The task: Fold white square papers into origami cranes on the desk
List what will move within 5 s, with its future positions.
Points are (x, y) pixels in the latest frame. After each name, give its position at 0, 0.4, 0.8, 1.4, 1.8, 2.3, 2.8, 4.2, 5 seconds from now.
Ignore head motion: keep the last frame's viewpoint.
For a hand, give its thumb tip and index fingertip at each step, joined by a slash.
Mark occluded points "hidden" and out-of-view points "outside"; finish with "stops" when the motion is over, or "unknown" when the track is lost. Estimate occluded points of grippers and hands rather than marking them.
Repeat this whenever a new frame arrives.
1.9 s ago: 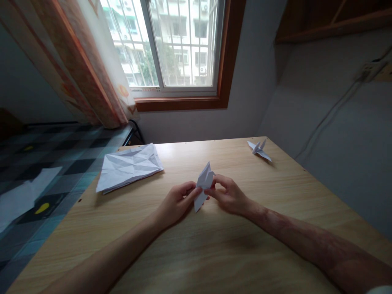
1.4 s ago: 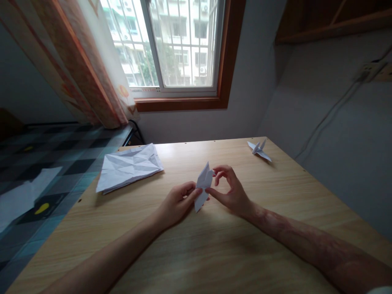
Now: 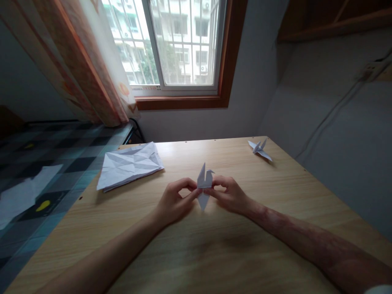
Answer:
white origami crane: (204, 186) (204, 187) (201, 183) (201, 184) (200, 181) (199, 184) (201, 184) (246, 147) (249, 150)
left hand: (202, 189)/(200, 193) (203, 188)/(201, 195) (199, 182)/(199, 189) (199, 182)/(200, 182) (201, 186)/(199, 174) (197, 182)/(195, 177) stops
right hand: (204, 193)/(204, 193) (204, 191)/(201, 193) (210, 183)/(205, 180) (207, 185)/(207, 182) (204, 187)/(204, 180) (208, 180)/(205, 174) (208, 180)/(213, 185) (247, 158)/(248, 158) (254, 154)/(250, 159)

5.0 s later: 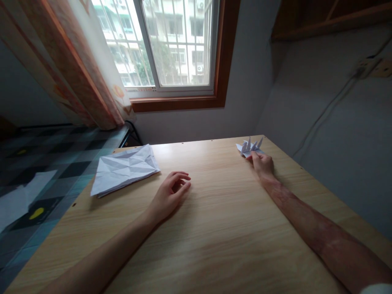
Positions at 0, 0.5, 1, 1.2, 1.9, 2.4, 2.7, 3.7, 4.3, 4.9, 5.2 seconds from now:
creased white square paper: (126, 167) (126, 167) (126, 167) (126, 167) (126, 167) (131, 164) (139, 151) (195, 178) (199, 180) stops
left hand: (191, 183)/(191, 182) (191, 184)/(191, 184) (191, 183)/(191, 185) (190, 183)/(191, 184) (168, 181)/(168, 169) (130, 172)/(127, 173) (144, 160)/(142, 162) (182, 198)/(180, 201) (183, 184)/(182, 183) (194, 205)/(199, 183) (191, 196)/(196, 189)
right hand: (251, 153)/(247, 158) (254, 152)/(249, 155) (263, 151)/(255, 157) (249, 153)/(244, 160) (218, 184)/(211, 168) (218, 184)/(211, 168) (219, 180)/(213, 164) (220, 182)/(216, 184) (220, 180)/(210, 171) (214, 192)/(204, 175) (213, 190)/(207, 176)

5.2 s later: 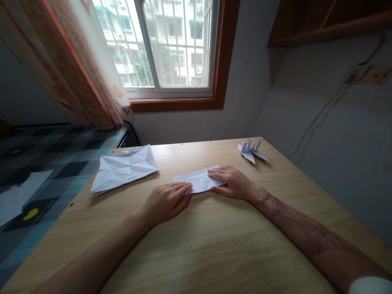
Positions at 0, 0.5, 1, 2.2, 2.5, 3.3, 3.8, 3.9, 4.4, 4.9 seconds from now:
creased white square paper: (198, 180) (198, 185) (204, 188) (199, 188) (196, 189) (196, 186) (200, 179) (199, 181) (204, 185) (200, 189)
left hand: (190, 196)/(194, 190) (179, 173)/(176, 182) (200, 208)/(208, 191) (194, 201)/(204, 186) (189, 199)/(200, 191) (194, 210)/(195, 202) (189, 191)/(188, 195) (190, 183)/(189, 188) (188, 189)/(187, 183) (195, 201)/(202, 192)
right hand: (211, 191)/(206, 176) (217, 173)/(215, 172) (214, 177)/(213, 170) (213, 197)/(201, 193) (215, 199)/(202, 198) (213, 193)/(208, 192) (210, 187)/(206, 178) (213, 180)/(213, 175) (211, 180)/(219, 179) (212, 190)/(198, 184)

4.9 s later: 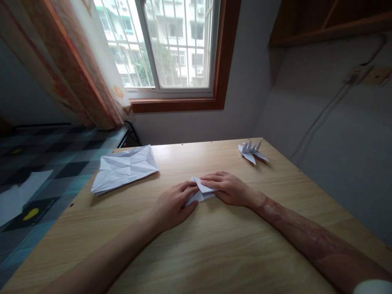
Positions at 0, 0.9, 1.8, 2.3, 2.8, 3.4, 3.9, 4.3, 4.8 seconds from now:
creased white square paper: (201, 190) (201, 189) (196, 189) (194, 186) (199, 196) (196, 195) (194, 196) (197, 194) (196, 190)
left hand: (195, 202)/(202, 193) (197, 199)/(200, 192) (185, 195)/(191, 189) (187, 183)/(193, 179) (189, 190)/(195, 184) (186, 204)/(193, 193) (190, 195)/(189, 193) (192, 197)/(194, 190) (189, 192)/(193, 193)
right hand: (213, 191)/(199, 184) (213, 195)/(206, 197) unknown

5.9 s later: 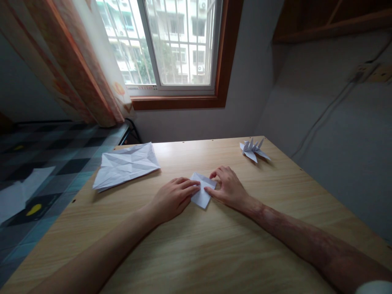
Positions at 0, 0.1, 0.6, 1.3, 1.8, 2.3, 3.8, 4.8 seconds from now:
creased white square paper: (202, 190) (202, 190) (199, 193) (198, 190) (197, 190) (198, 193) (202, 193) (196, 177)
left hand: (191, 196)/(202, 191) (191, 196)/(202, 191) (190, 193)/(201, 181) (192, 191)/(196, 180) (191, 190)/(192, 181) (191, 189)/(197, 184) (198, 206)/(202, 201) (188, 176)/(189, 178)
right hand: (206, 188)/(210, 181) (207, 188)/(210, 183) (205, 197)/(196, 192) (206, 193)/(197, 188) (205, 193)/(200, 189) (204, 197)/(197, 191) (206, 189)/(201, 180) (206, 191)/(200, 180)

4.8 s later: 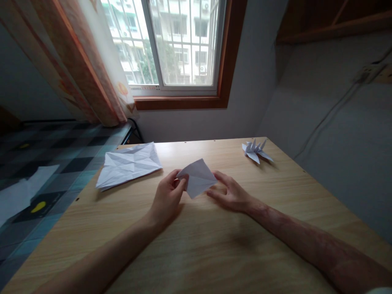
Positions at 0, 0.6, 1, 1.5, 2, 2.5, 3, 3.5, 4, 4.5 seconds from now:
creased white square paper: (198, 177) (205, 188) (207, 194) (207, 193) (203, 194) (200, 194) (200, 195) (199, 193) (201, 193) (203, 193)
left hand: (190, 176)/(191, 178) (203, 198)/(204, 197) (198, 193)/(198, 183) (204, 205)/(210, 196) (200, 197)/(205, 187) (198, 195)/(199, 178) (198, 195)/(201, 178) (198, 194)/(196, 180) (197, 195)/(192, 189) (198, 194)/(203, 191)
right hand: (208, 192)/(203, 180) (212, 178)/(212, 178) (213, 181)/(210, 183) (212, 186)/(209, 174) (209, 191)/(202, 185) (208, 197)/(201, 198) (206, 200)/(202, 204) (209, 192)/(203, 194) (209, 190)/(207, 192) (210, 190)/(208, 192)

